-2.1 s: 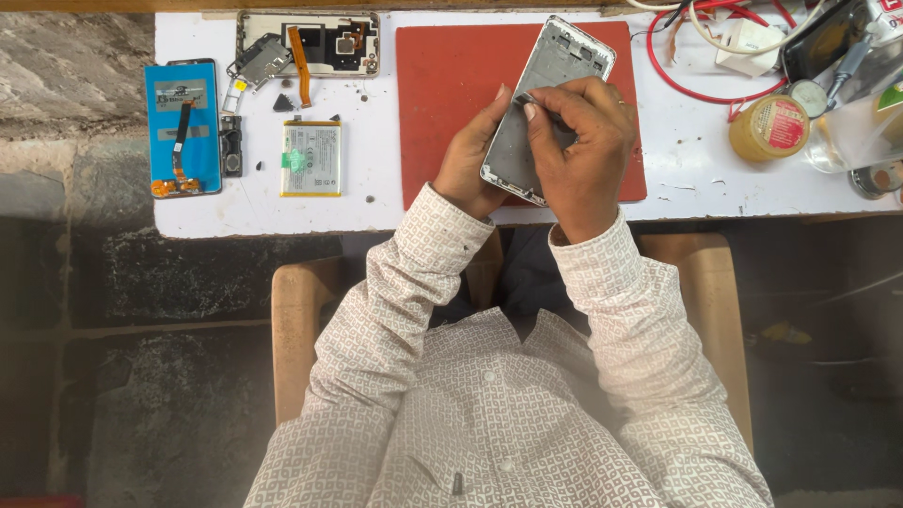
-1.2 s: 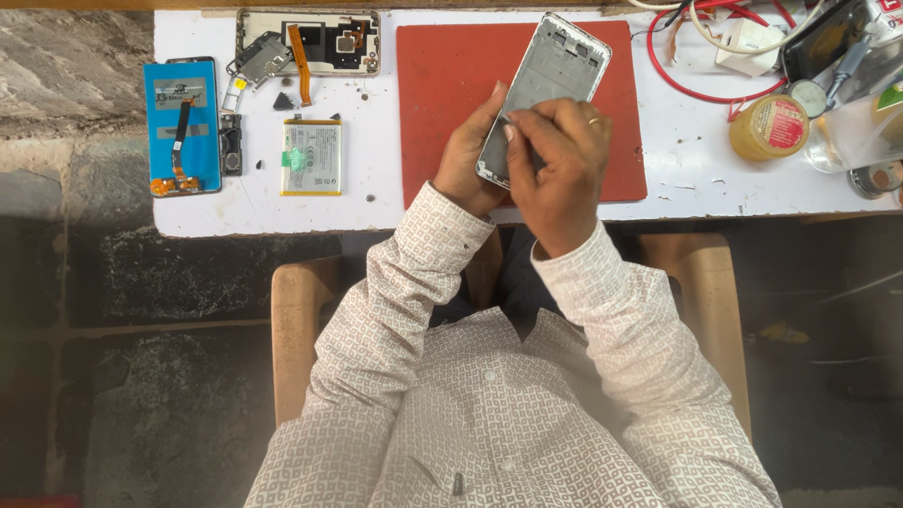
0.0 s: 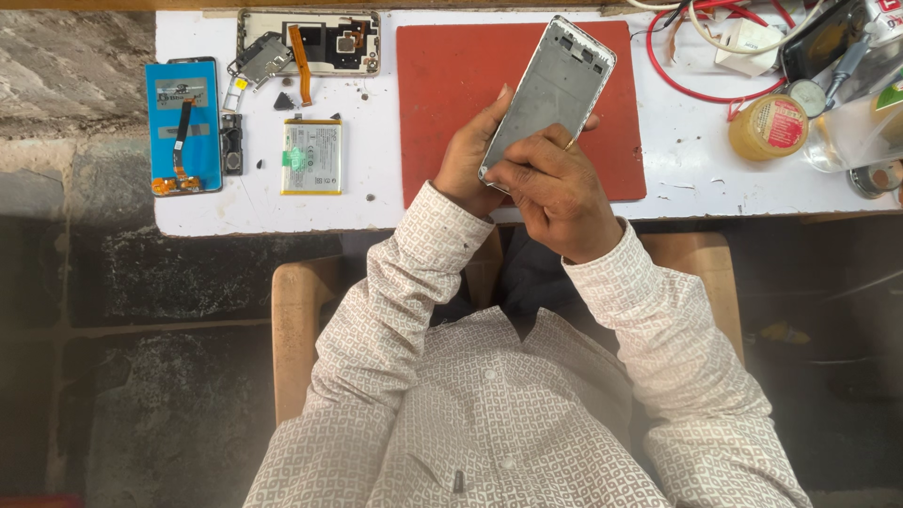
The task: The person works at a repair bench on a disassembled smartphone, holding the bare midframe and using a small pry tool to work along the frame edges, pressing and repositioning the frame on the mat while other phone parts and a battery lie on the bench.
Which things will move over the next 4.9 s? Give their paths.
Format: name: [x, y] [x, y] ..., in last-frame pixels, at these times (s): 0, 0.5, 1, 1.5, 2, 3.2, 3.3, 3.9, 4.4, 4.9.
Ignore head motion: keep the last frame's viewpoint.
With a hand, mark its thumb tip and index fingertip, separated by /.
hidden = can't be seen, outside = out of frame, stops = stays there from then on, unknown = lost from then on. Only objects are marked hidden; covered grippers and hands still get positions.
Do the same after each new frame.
silver-grey smartphone midframe: [547, 107] [545, 105] [545, 105] [546, 105] [548, 107] [545, 111] [545, 108] [539, 105] [535, 100] [516, 89]
small thin metal pry tool: [489, 157] [491, 157] [487, 159] [500, 139] [514, 113] [557, 29] [565, 10] hidden hidden [567, 123]
left hand: [497, 87]/[561, 99] [495, 87]/[547, 101] [494, 85]/[555, 98] [494, 88]/[538, 104] [497, 90]/[534, 107] [499, 90]/[550, 105] [496, 92]/[551, 112] [492, 87]/[539, 94] [486, 85]/[540, 93] [475, 92]/[530, 53]
right hand: [500, 178]/[491, 173] [497, 160]/[497, 151] [495, 161]/[493, 153] [506, 144]/[506, 135] [520, 117]/[524, 107] [565, 37]/[568, 22] [569, 24]/[575, 10] [541, 60]/[544, 58] [541, 20]/[547, 16] [560, 121]/[560, 116]

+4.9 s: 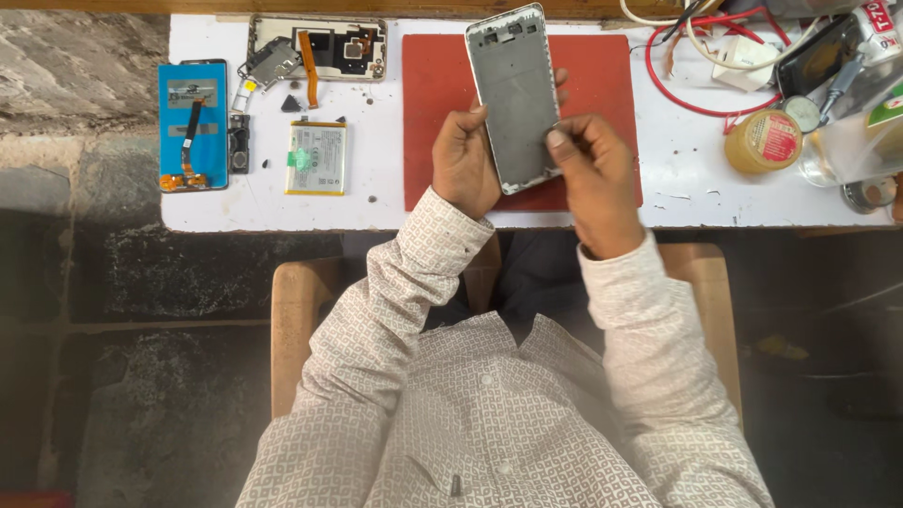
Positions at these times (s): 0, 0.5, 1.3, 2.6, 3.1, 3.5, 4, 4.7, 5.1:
silver-grey smartphone midframe: [518, 99] [532, 113] stops
small thin metal pry tool: [567, 133] [590, 110] [542, 45] [519, 57] [518, 57] [513, 61] [514, 58] [502, 69] [498, 74]
left hand: [478, 101]/[532, 64] [443, 53]/[533, 25] [454, 51]/[531, 29] [469, 62]/[530, 31] [465, 64]/[525, 35] stops
right hand: [560, 131]/[561, 126] [578, 119]/[582, 112] [540, 50]/[541, 40] [519, 64]/[523, 52] [521, 62]/[522, 49] [514, 65]/[517, 56] [515, 67]/[518, 54] [509, 72]/[511, 60] [507, 74]/[509, 65]

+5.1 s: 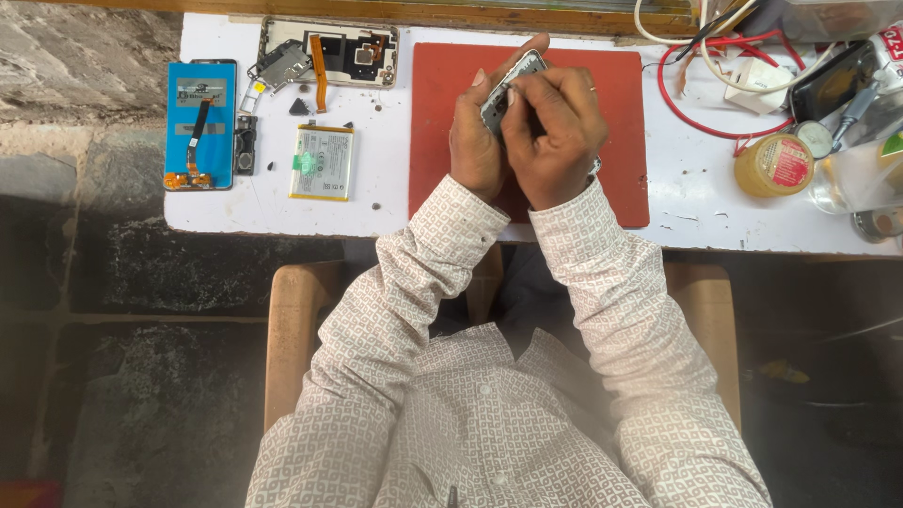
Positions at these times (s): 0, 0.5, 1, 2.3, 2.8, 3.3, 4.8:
left hand: [477, 76]/[538, 49] [478, 76]/[541, 46] [476, 74]/[540, 44] [474, 69]/[540, 38] [475, 68]/[541, 39] [475, 69]/[540, 46] [450, 62]/[540, 35]
right hand: [518, 86]/[521, 77] [521, 86]/[522, 76] [524, 80]/[528, 70] [513, 92]/[514, 82] [519, 85]/[523, 73] [510, 93]/[512, 82] [504, 102]/[510, 91]

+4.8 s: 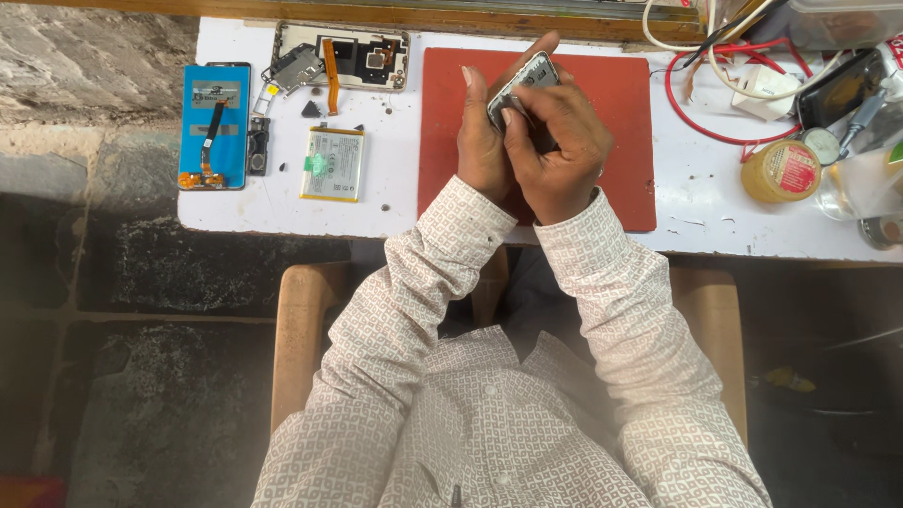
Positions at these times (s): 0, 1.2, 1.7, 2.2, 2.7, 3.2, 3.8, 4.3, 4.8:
silver-grey smartphone midframe: [545, 123] [549, 131] [564, 126] [580, 121] [576, 134] [577, 133] [546, 136] [547, 128] [548, 126]
small thin metal pry tool: [506, 102] hidden [606, 114] [599, 124] [586, 140] [585, 139] [575, 115] [543, 87] [546, 73]
left hand: [459, 67]/[548, 41] [466, 65]/[553, 46] [465, 68]/[526, 61] [523, 80]/[519, 70] [535, 99]/[527, 100] [537, 97]/[524, 108] [468, 59]/[553, 46] [477, 63]/[550, 47] [480, 66]/[554, 42]
right hand: [512, 107]/[518, 96] [504, 109]/[503, 105] [581, 105]/[597, 108] [595, 119]/[604, 109] [589, 140]/[595, 130] [589, 139]/[595, 129] [556, 118]/[569, 106] [534, 95]/[539, 75] [545, 80]/[553, 68]

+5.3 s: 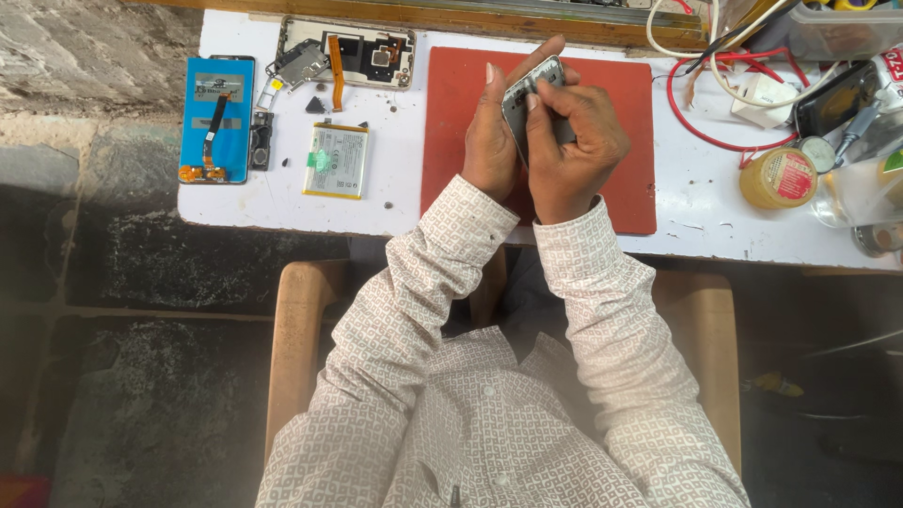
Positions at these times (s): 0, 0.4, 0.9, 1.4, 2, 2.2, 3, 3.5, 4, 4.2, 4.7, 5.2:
small thin metal pry tool: [533, 87] [537, 82] [521, 92] [541, 79] [549, 75] [543, 77] [543, 77] [543, 77] [544, 76] [536, 85] [542, 79] [521, 95]

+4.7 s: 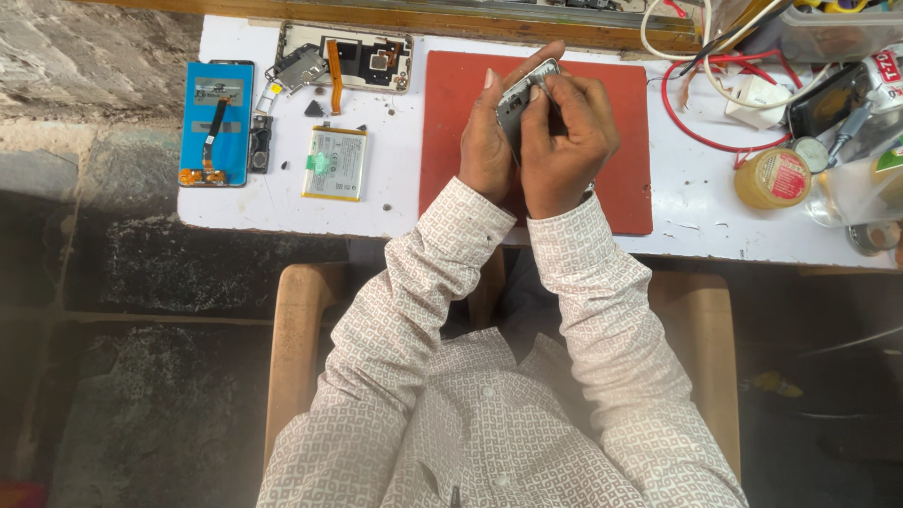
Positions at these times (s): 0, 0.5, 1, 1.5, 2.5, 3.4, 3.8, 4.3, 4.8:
silver-grey smartphone midframe: [545, 127] [545, 128] [546, 127] [547, 125] [546, 126] [574, 159] [574, 174] [557, 170] [551, 161]
small thin metal pry tool: [539, 82] [518, 98] [514, 101] [510, 103] hidden [619, 124] [615, 133] [602, 131] [600, 131]
left hand: [484, 71]/[555, 49] [484, 73]/[556, 53] [471, 69]/[558, 51] [471, 73]/[561, 48] [475, 68]/[554, 54] [525, 111]/[514, 110] [513, 127]/[512, 124] [490, 104]/[480, 107] [499, 117]/[515, 97]
right hand: [540, 93]/[543, 79] [523, 104]/[527, 93] [521, 106]/[522, 98] [516, 109]/[518, 98] [538, 102]/[539, 97] [606, 114]/[617, 120] [602, 128]/[612, 132] [587, 124]/[597, 131] [585, 125]/[594, 132]

